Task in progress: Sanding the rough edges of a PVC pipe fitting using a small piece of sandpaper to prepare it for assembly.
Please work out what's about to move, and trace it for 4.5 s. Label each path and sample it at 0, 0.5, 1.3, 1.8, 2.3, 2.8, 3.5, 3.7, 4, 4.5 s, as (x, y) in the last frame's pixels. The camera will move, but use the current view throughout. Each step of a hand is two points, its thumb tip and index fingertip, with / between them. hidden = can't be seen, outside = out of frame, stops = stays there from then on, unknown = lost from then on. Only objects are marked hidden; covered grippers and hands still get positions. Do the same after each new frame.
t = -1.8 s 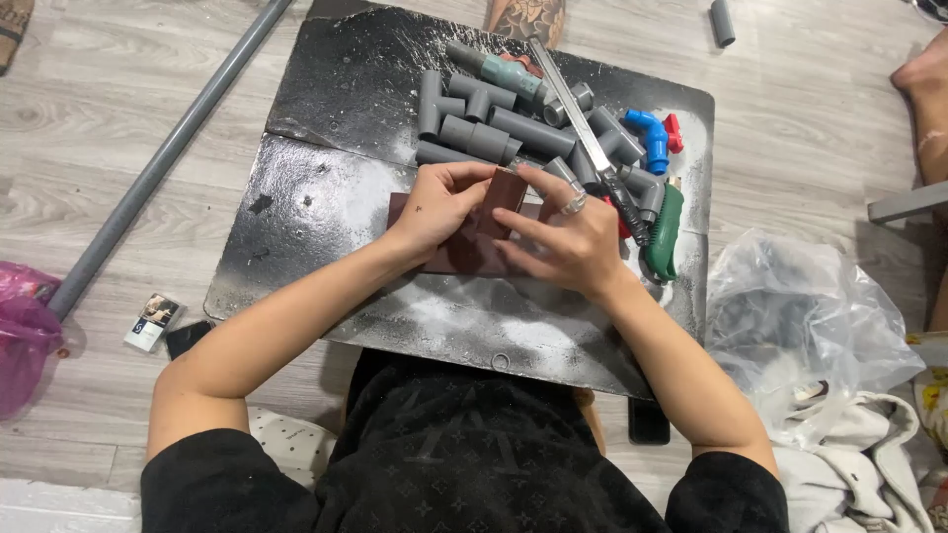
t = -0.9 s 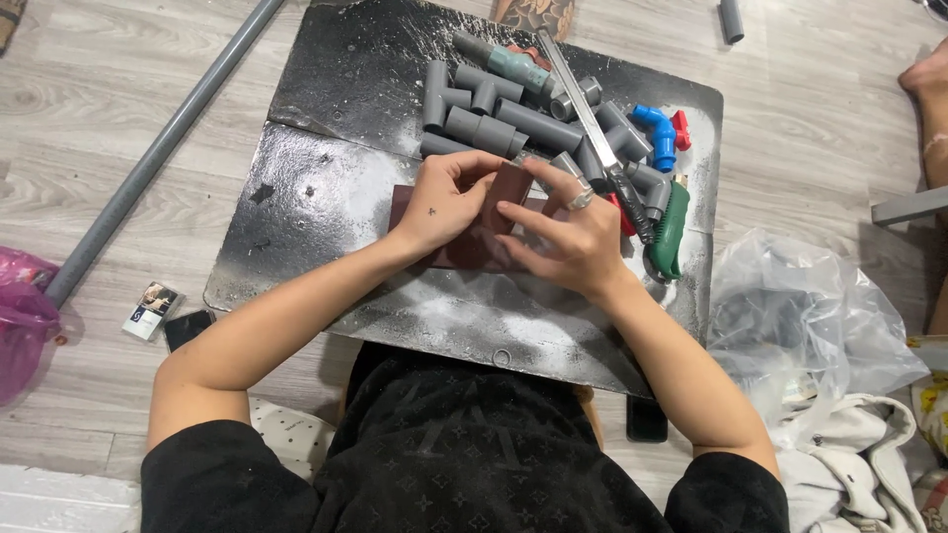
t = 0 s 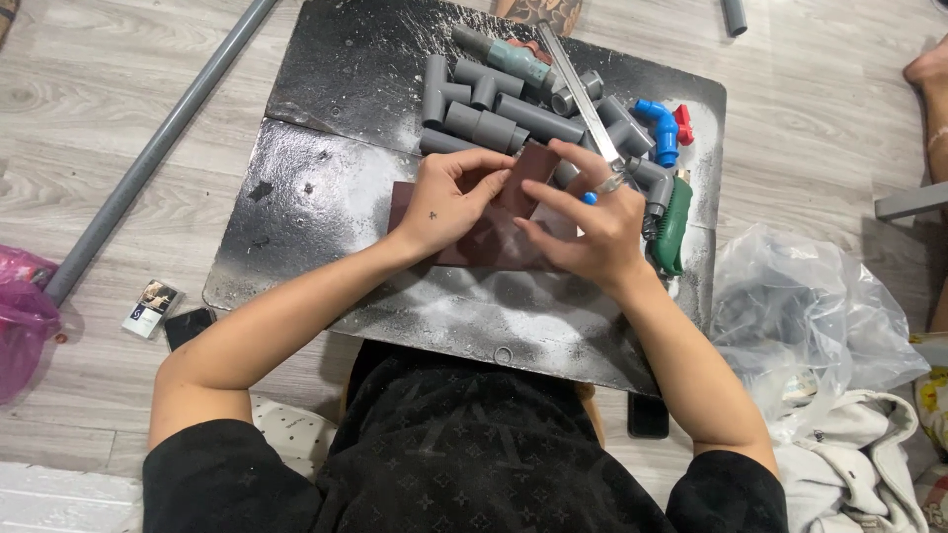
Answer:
small brown sandpaper block: (529, 178) (508, 197) (521, 184) (516, 189) (521, 186) (527, 179) (507, 202) (525, 179) (527, 178) (511, 197)
left hand: (505, 168)/(520, 164) (500, 173)/(525, 166) (500, 170)/(499, 161) (499, 172)/(502, 161) (500, 175)/(497, 160) stops
right hand: (522, 210)/(527, 185) (510, 228)/(505, 200) (517, 217)/(524, 184) (510, 223)/(520, 184) (511, 217)/(523, 185) (523, 211)/(536, 176) (501, 235)/(515, 197) (520, 212)/(537, 177) (526, 211)/(538, 174) (505, 232)/(517, 193)

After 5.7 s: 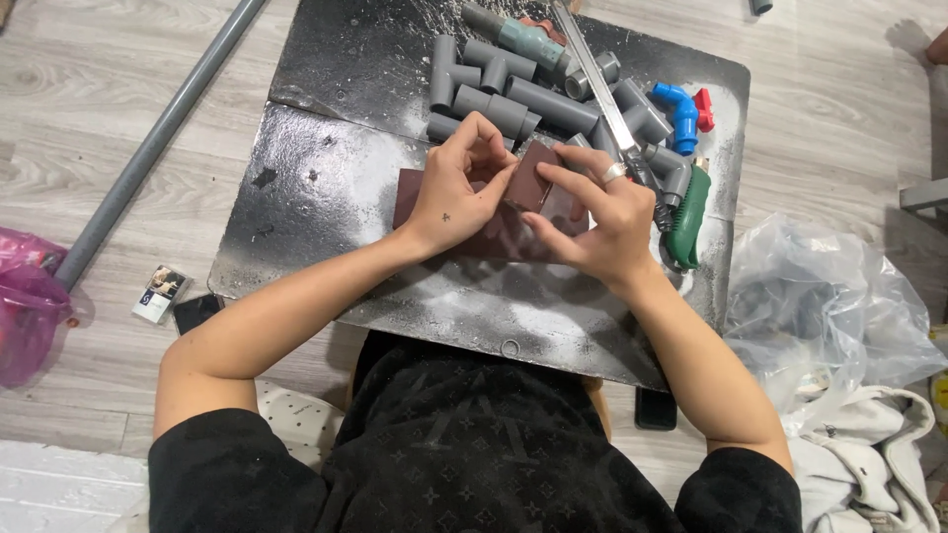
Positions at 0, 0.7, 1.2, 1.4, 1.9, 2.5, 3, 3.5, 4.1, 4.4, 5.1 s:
small brown sandpaper block: (532, 176) (542, 165) (521, 189) (532, 173) (516, 193) (519, 189) (525, 180) (519, 189) (518, 189) (510, 193) (518, 183)
right hand: (527, 212)/(542, 173) (538, 197)/(551, 163) (517, 224)/(530, 184) (529, 208)/(543, 170) (510, 230)/(521, 188) (513, 225)/(526, 185) (521, 216)/(533, 176) (513, 222)/(525, 182) (511, 222)/(524, 182) (506, 227)/(518, 189) (510, 219)/(526, 177)

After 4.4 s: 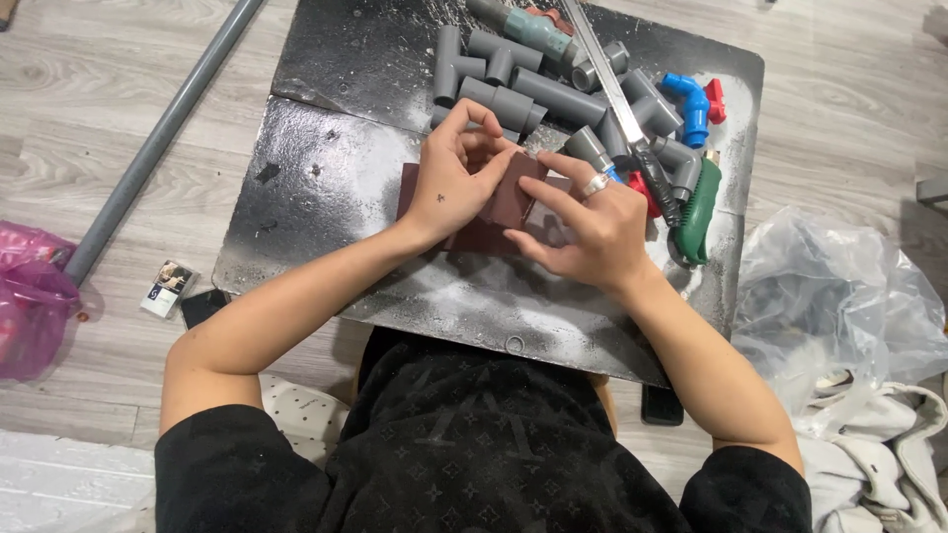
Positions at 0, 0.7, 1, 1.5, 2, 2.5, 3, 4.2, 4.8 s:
small brown sandpaper block: (514, 190) (523, 179) (522, 181) (535, 166) (525, 177) (527, 171) (530, 170) (533, 167) (543, 157)
left hand: (513, 151)/(501, 137) (518, 150)/(502, 137) (518, 149)/(505, 136) (519, 151)/(527, 138) (512, 149)/(523, 128) (514, 151)/(527, 133) (517, 154)/(531, 139) stops
right hand: (510, 224)/(523, 185) (514, 216)/(531, 172) (514, 216)/(530, 174) (526, 204)/(543, 162) (522, 210)/(534, 170) (524, 209)/(545, 155) (523, 209)/(546, 159) (527, 201)/(547, 156) (537, 194)/(561, 150)

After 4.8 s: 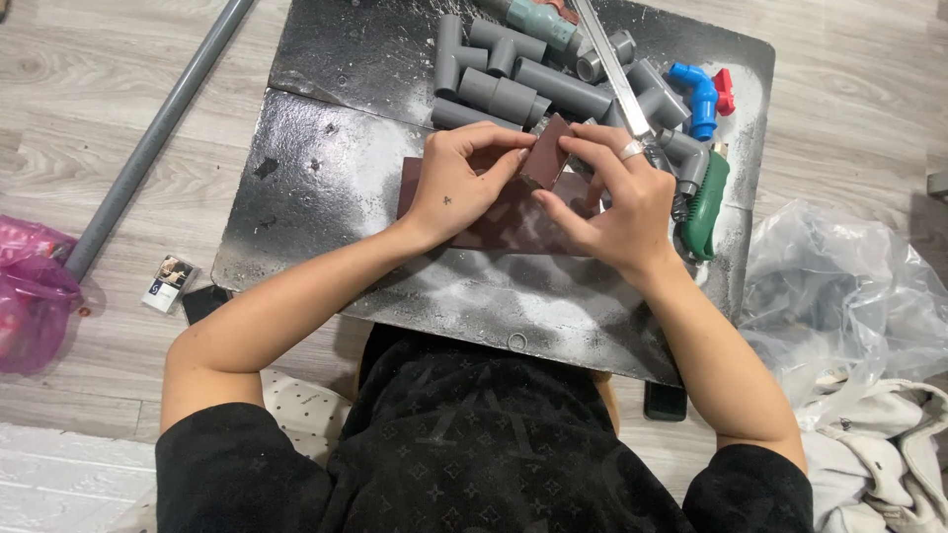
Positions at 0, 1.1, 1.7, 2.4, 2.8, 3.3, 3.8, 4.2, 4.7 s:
left hand: (520, 149)/(538, 139) (519, 153)/(537, 142) (518, 153)/(536, 142) (519, 151)/(531, 128) (519, 151)/(528, 130) (524, 152)/(529, 131) (526, 153)/(522, 130) (528, 153)/(521, 129) (526, 150)/(530, 142)

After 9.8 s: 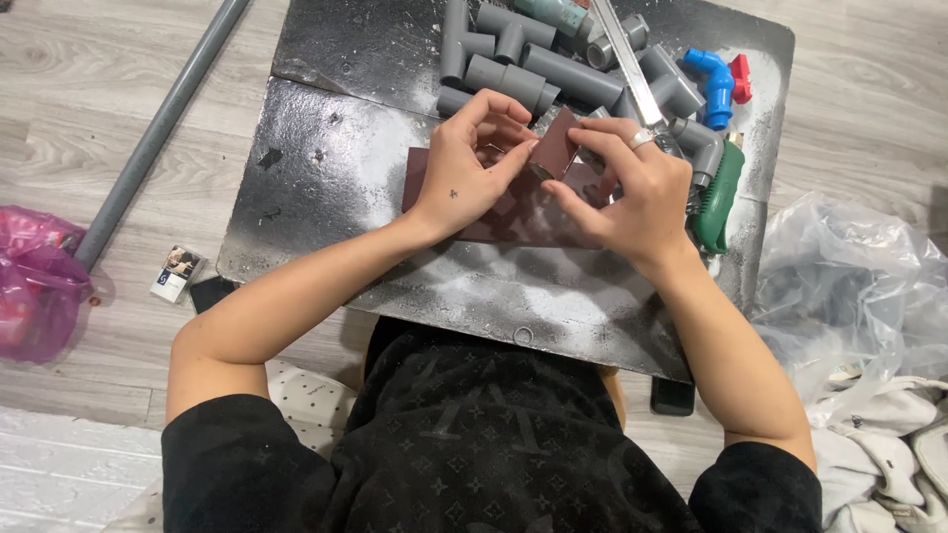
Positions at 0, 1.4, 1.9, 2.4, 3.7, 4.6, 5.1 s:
small brown sandpaper block: (557, 144) (553, 148) (536, 161) (548, 149) (551, 146) (533, 169) (551, 149)
right hand: (548, 178)/(573, 139) (546, 185)/(570, 142) (526, 203)/(545, 151) (540, 188)/(561, 141) (540, 186)/(563, 136) (522, 214)/(540, 157) (539, 187)/(559, 138)

